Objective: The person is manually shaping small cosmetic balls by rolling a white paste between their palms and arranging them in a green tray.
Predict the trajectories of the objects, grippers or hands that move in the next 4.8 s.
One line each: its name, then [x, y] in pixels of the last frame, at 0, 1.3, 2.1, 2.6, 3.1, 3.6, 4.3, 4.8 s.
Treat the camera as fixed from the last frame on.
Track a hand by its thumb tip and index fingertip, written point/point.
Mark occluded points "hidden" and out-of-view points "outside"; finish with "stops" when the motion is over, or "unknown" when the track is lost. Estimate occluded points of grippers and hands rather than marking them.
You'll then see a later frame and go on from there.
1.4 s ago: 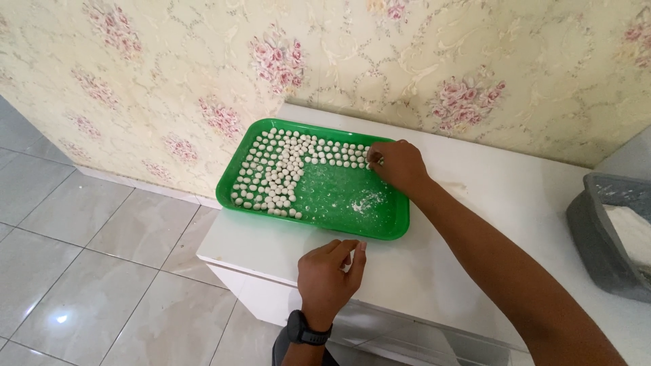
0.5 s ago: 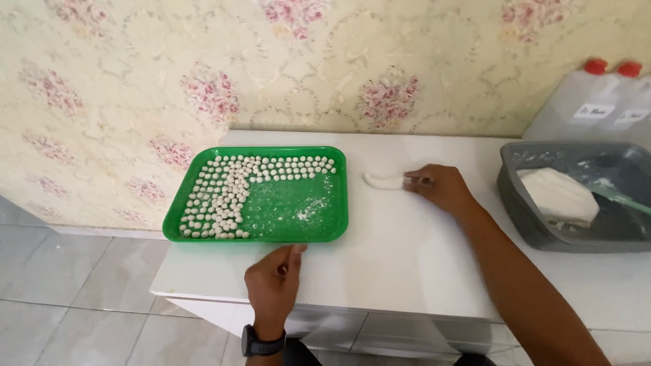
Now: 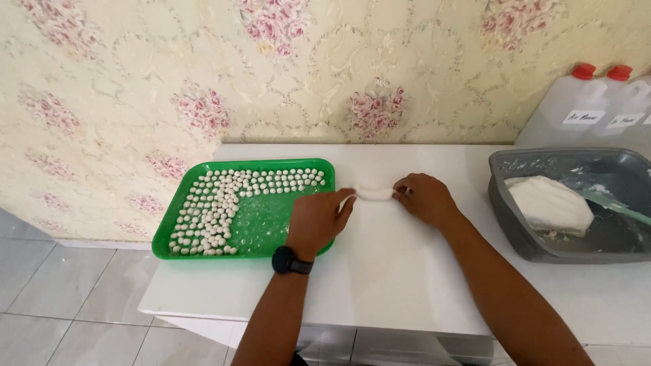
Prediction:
small white paste ball: hidden [408, 172] [372, 196] [355, 198] [365, 200] [374, 202] [406, 177] [405, 174]
left hand: [353, 199]/[352, 197] [351, 193]/[354, 184] [343, 163]/[388, 148] [325, 162]/[362, 143] [346, 165]/[391, 149] [340, 166]/[386, 149] [405, 179]/[405, 169] [401, 176]/[402, 168]
right hand: [397, 195]/[395, 189] [421, 166]/[410, 169] [381, 204]/[367, 184] [372, 225]/[352, 205] [368, 223]/[352, 198] [390, 203]/[378, 190] [406, 181]/[408, 170] [411, 176]/[409, 172]

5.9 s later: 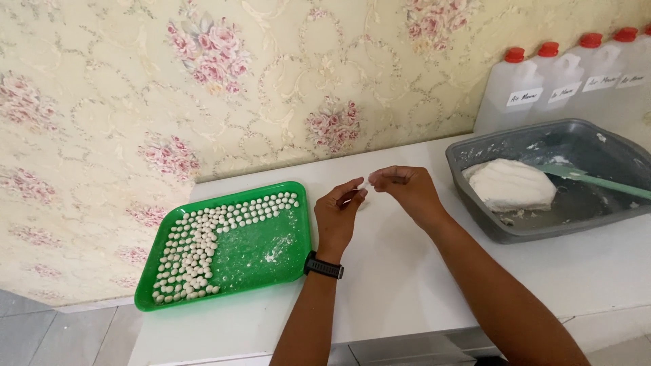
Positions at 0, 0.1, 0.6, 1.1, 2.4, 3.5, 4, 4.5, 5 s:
small white paste ball: [364, 187] [365, 185] [360, 189] hidden hidden hidden hidden [327, 210] [323, 210]
left hand: [364, 192]/[361, 180] [367, 193]/[362, 180] [362, 191]/[361, 183] [351, 185]/[345, 179] [331, 183]/[334, 176] [280, 193]/[317, 164] [290, 187]/[332, 160] [298, 190]/[329, 166] [287, 193]/[321, 167]
right hand: [372, 181]/[370, 176] [368, 186]/[367, 179] [377, 179]/[375, 174] [374, 182]/[377, 177] [364, 194]/[361, 189] [332, 232]/[318, 232] [330, 238]/[321, 206] [359, 197]/[348, 179] [361, 203]/[357, 194]

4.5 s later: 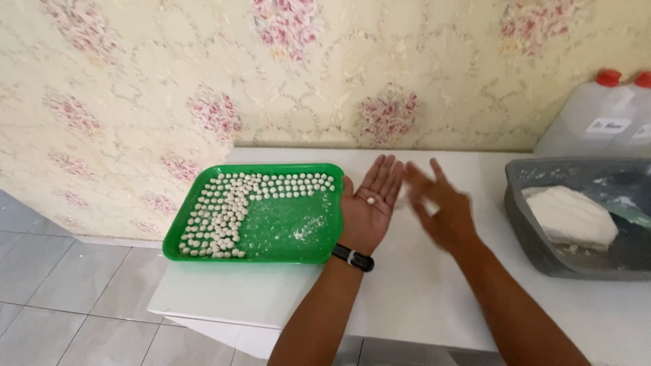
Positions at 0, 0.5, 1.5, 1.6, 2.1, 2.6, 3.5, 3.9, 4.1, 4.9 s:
right hand: [411, 195]/[404, 174] [404, 201]/[402, 192] [413, 186]/[415, 182] [409, 189]/[408, 183] [390, 212]/[380, 209] [393, 207]/[387, 203] [423, 194]/[418, 187] [415, 197]/[412, 193] [413, 205]/[407, 200] [374, 240]/[369, 219]

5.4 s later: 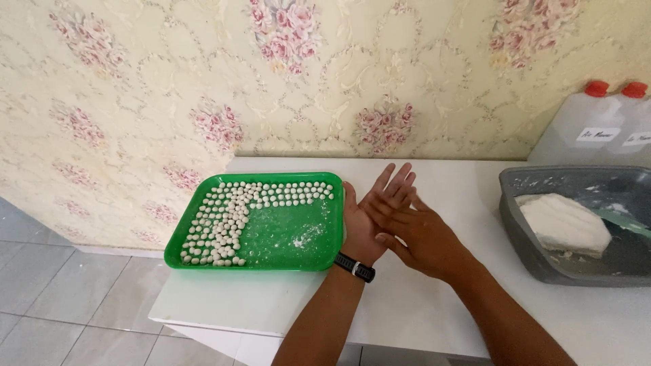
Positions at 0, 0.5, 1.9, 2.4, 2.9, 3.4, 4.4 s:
small white paste ball: hidden hidden hidden hidden hidden [424, 261] [312, 199]
left hand: [340, 179]/[393, 163] [332, 185]/[381, 165] [273, 285]/[268, 256] [262, 277]/[261, 258] [269, 272]/[265, 260] [263, 274]/[260, 262] [260, 273]/[257, 260]
right hand: [373, 235]/[359, 212] [390, 242]/[370, 228] [389, 276]/[377, 245] [412, 273]/[407, 236] [420, 255]/[422, 221] [454, 251]/[447, 242] [314, 206]/[312, 200]

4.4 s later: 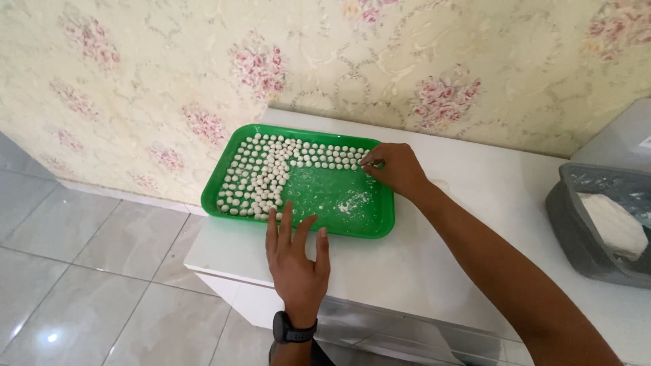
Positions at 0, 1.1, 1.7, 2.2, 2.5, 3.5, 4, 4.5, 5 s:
small white paste ball: [361, 163] [375, 167] stops
small white paste ball: hidden hidden hidden hidden hidden [454, 184] [470, 216] [435, 305] hidden
left hand: [322, 231]/[316, 217] [321, 231]/[314, 218] [335, 233]/[325, 217] [334, 232]/[326, 216] [334, 232]/[326, 216] [334, 233]/[326, 217] [368, 254]/[378, 229] [409, 259]/[450, 259] [417, 270]/[462, 253]
right hand: [362, 170]/[362, 164] [375, 154]/[370, 150] [450, 196]/[450, 188] [463, 184]/[459, 183] [461, 187]/[454, 185] [460, 184]/[454, 185] [502, 223]/[468, 213] [484, 349]/[464, 329] [445, 355]/[441, 310]

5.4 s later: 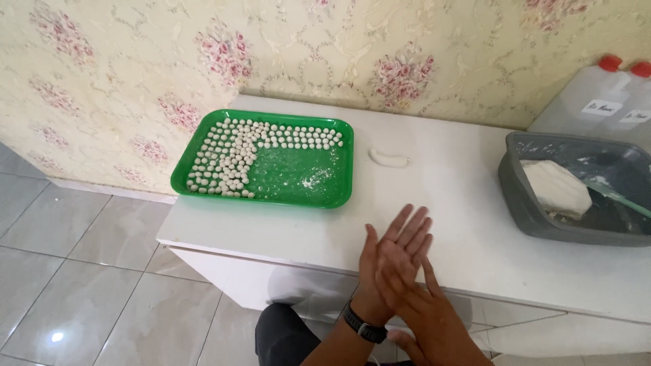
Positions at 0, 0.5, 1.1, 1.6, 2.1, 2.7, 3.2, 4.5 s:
small white paste ball: hidden hidden hidden [422, 205] hidden hidden hidden [341, 139]
left hand: [369, 225]/[411, 207] [382, 228]/[431, 216] [376, 231]/[424, 214] [277, 198]/[270, 178] [267, 196]/[265, 177] [279, 198]/[277, 180] [275, 198]/[276, 182] [275, 195]/[268, 180]
right hand: [379, 336]/[374, 275] [391, 319]/[392, 260] [410, 288]/[399, 268] [434, 216]/[422, 207] [400, 217]/[386, 188] [416, 191]/[420, 160] [423, 193]/[430, 164] [342, 143]/[341, 134]

